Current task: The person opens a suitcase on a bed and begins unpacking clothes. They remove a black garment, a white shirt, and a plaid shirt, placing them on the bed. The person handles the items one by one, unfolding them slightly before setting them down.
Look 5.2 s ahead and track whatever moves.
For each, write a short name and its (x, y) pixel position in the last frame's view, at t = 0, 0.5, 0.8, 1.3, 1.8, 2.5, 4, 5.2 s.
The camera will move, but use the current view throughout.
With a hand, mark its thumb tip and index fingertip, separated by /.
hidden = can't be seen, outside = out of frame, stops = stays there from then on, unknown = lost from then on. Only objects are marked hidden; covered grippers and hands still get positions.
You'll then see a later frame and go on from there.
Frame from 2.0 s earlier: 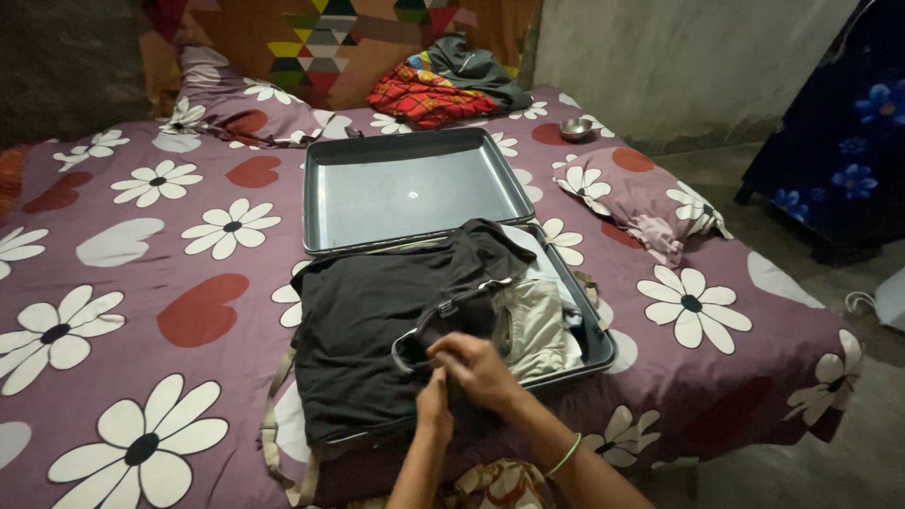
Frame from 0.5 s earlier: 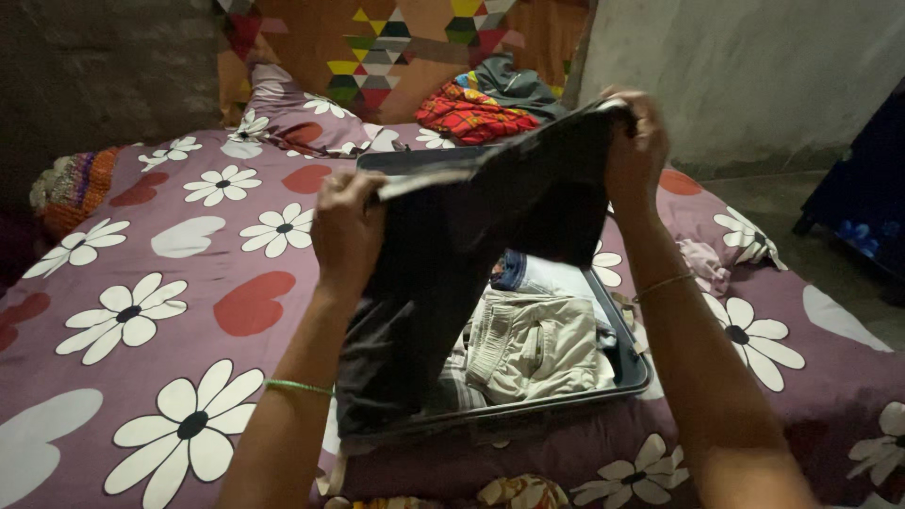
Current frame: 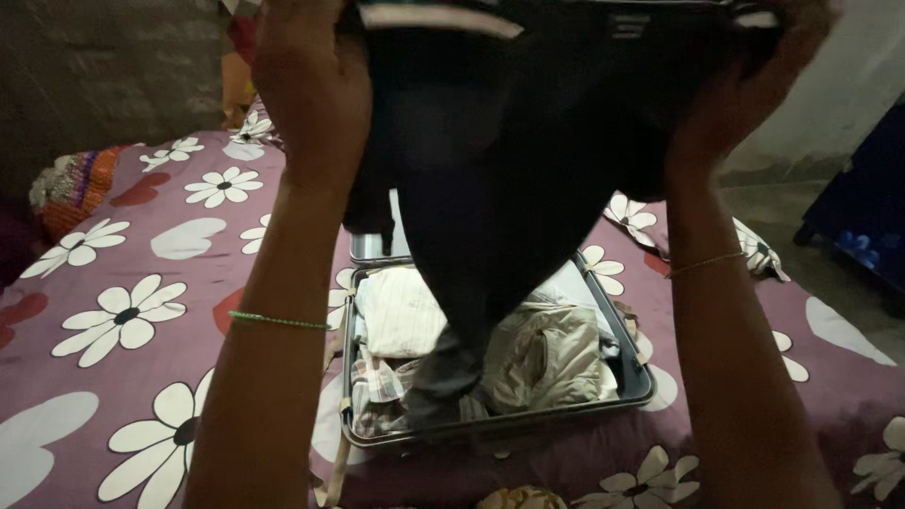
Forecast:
black garment with white trim: (495, 156) (485, 245) (473, 301) (486, 287) (501, 205) (465, 288) (373, 379) (109, 306)
left hand: (348, 48)/(355, 2) (367, 171)/(365, 163) (384, 233)/(384, 232) (450, 182)/(460, 166) (498, 273)/(447, 219) (326, 237)/(333, 231) (298, 345)/(304, 327) (152, 345)/(141, 316)
right hand: (736, 41)/(765, 8) (638, 139)/(633, 125) (573, 210)/(562, 199) (473, 207)/(470, 159) (519, 80)/(525, 61) (587, 150)/(593, 147) (368, 290)/(356, 282) (217, 325)/(186, 304)

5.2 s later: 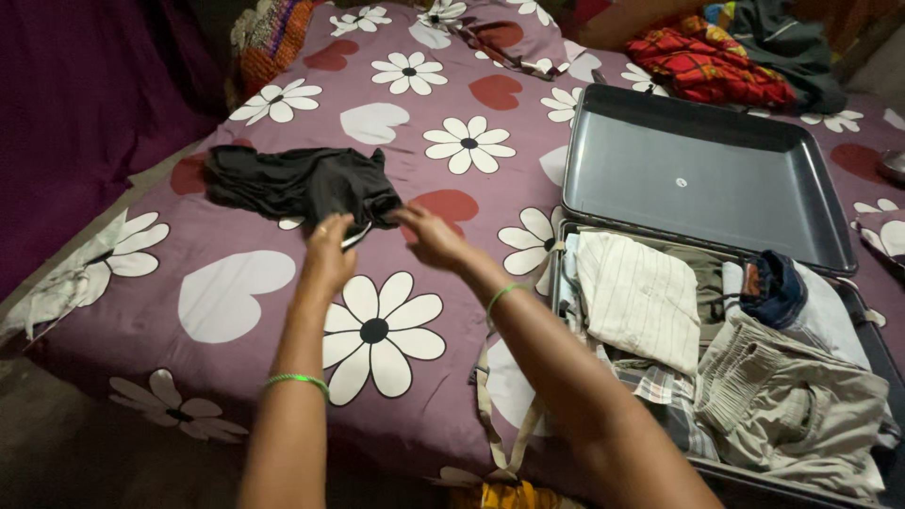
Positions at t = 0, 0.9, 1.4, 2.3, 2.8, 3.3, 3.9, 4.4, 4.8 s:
white striped shirt: (636, 300) (636, 300) (636, 300) (636, 300) (636, 300) (636, 300) (671, 321) (760, 361) (801, 364)
left hand: (350, 248)/(347, 215) (549, 326)/(551, 294) (615, 363)/(618, 325) (613, 364)/(615, 329) (607, 364)/(610, 330) (607, 369)/(608, 333) (623, 343)/(655, 322) (705, 329)/(729, 293) (831, 338)/(825, 320)
right hand: (411, 246)/(389, 215) (563, 332)/(553, 301) (632, 366)/(634, 332) (633, 366)/(632, 337) (638, 370)/(631, 345) (648, 369)/(640, 339) (683, 374)/(669, 364) (699, 392)/(690, 378) (693, 378)/(671, 373)

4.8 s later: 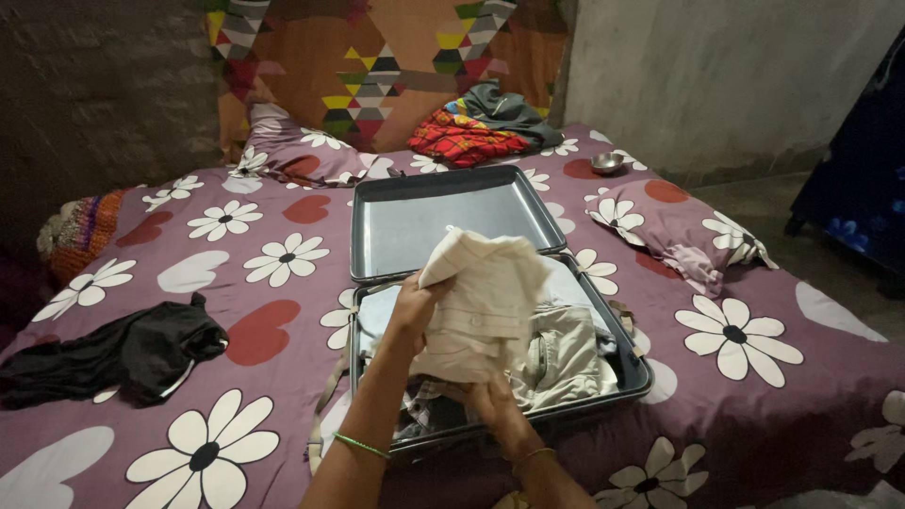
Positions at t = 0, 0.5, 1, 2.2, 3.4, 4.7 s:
white striped shirt: (478, 304) (502, 283) (494, 296) (483, 345) (489, 342) (492, 345)
left hand: (453, 278)/(457, 270) (483, 252)/(487, 242) (430, 262)/(441, 256) (392, 369)/(384, 366) (499, 374)/(484, 339) (420, 323)/(419, 319)
right hand: (477, 353)/(466, 357) (488, 386)/(479, 398) (532, 322)/(518, 323) (587, 311)/(588, 292) (530, 336)/(533, 310) (535, 334)/(536, 308)

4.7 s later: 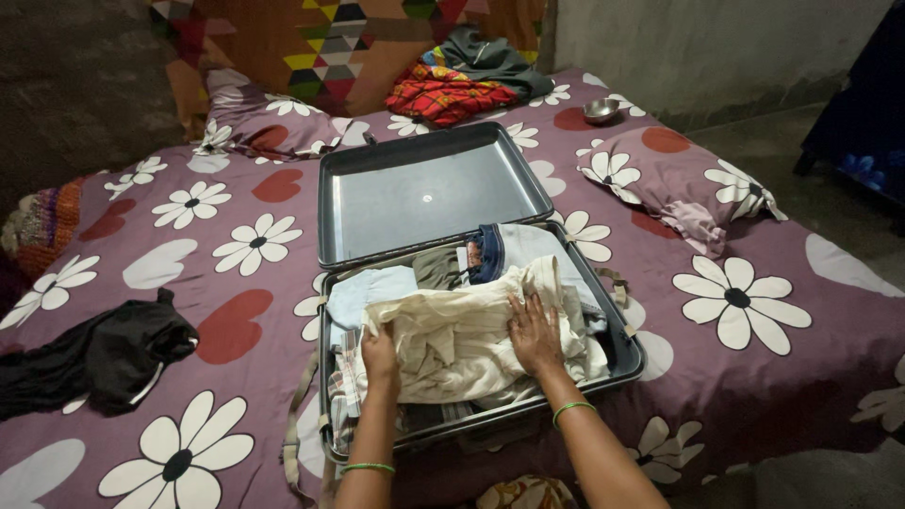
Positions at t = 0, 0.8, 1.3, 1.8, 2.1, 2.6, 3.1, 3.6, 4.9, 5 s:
white striped shirt: (467, 336) (445, 342) (454, 342) (425, 355) (434, 350) (426, 349) (432, 354) (431, 354) (423, 360) (425, 359)
left hand: (384, 319)/(384, 314) (328, 338)/(335, 331) (352, 352)/(348, 336) (248, 389)/(253, 382) (269, 424)/(266, 420) (314, 383)/(298, 370) (398, 386)/(389, 368) (330, 397)/(329, 391) (327, 407)/(319, 396) (323, 406)/(317, 395)
right hand: (512, 323)/(513, 295) (510, 323)/(513, 296) (513, 324)/(515, 297) (513, 324)/(514, 296) (513, 323)/(515, 296) (509, 328)/(510, 295) (514, 343)/(513, 323) (515, 349)/(517, 335) (439, 392)/(453, 350) (430, 396)/(445, 347)

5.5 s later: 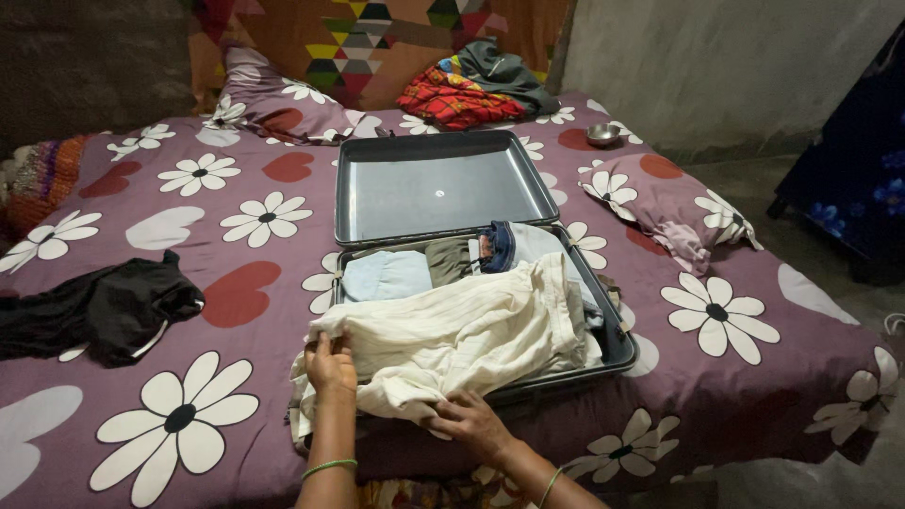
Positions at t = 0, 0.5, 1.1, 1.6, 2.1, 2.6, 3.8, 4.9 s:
white striped shirt: (445, 339) (443, 345) (444, 337) (442, 321) (446, 318) (438, 317) (445, 309) (442, 348)
left hand: (322, 332)/(319, 325) (330, 336)/(328, 330) (338, 318)/(339, 317) (341, 264)/(346, 263) (404, 312)/(392, 280) (337, 259)/(338, 254) (364, 372)/(358, 371) (364, 460)/(354, 426)
right hand: (441, 429)/(428, 421) (484, 360)/(474, 349) (516, 298)/(513, 297) (515, 233)/(513, 228) (515, 218)/(518, 214) (513, 217)/(513, 214) (441, 410)/(434, 388) (505, 497)/(490, 481)

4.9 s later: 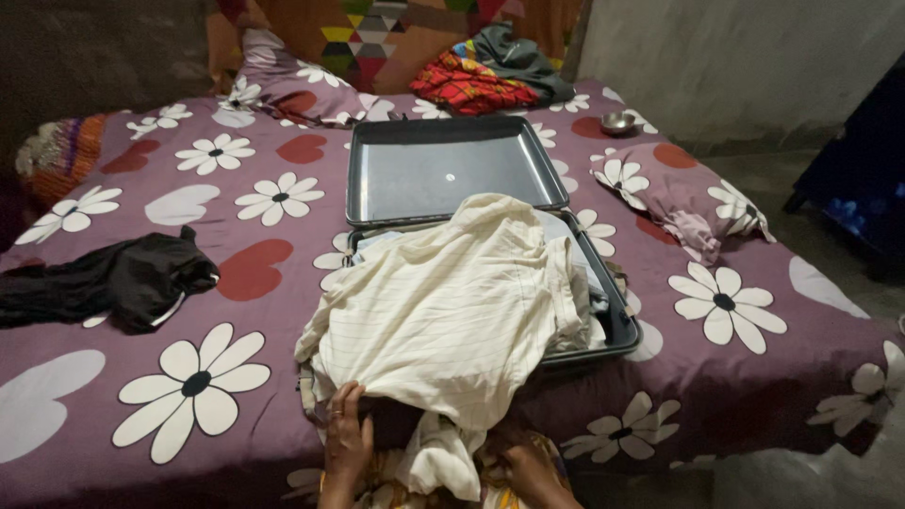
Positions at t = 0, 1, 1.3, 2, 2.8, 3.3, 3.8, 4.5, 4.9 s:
white striped shirt: (445, 318) (445, 310) (441, 311) (450, 296) (454, 301) (453, 301) (457, 301) stops
left hand: (369, 417)/(360, 386) (429, 435)/(434, 420) (378, 378)/(381, 372) (411, 328)/(407, 310) (417, 321)/(396, 277) (394, 290)/(385, 257) (449, 311)/(420, 275) (409, 295)/(408, 285) (398, 297)/(398, 281)
right hand: (501, 459)/(487, 444) (461, 428)/(460, 417) (481, 388)/(476, 377) (479, 301)/(470, 297) (464, 325)/(467, 290) (470, 314)/(470, 295) (467, 288)/(469, 275) (476, 302)/(483, 292) (518, 276)/(508, 267)

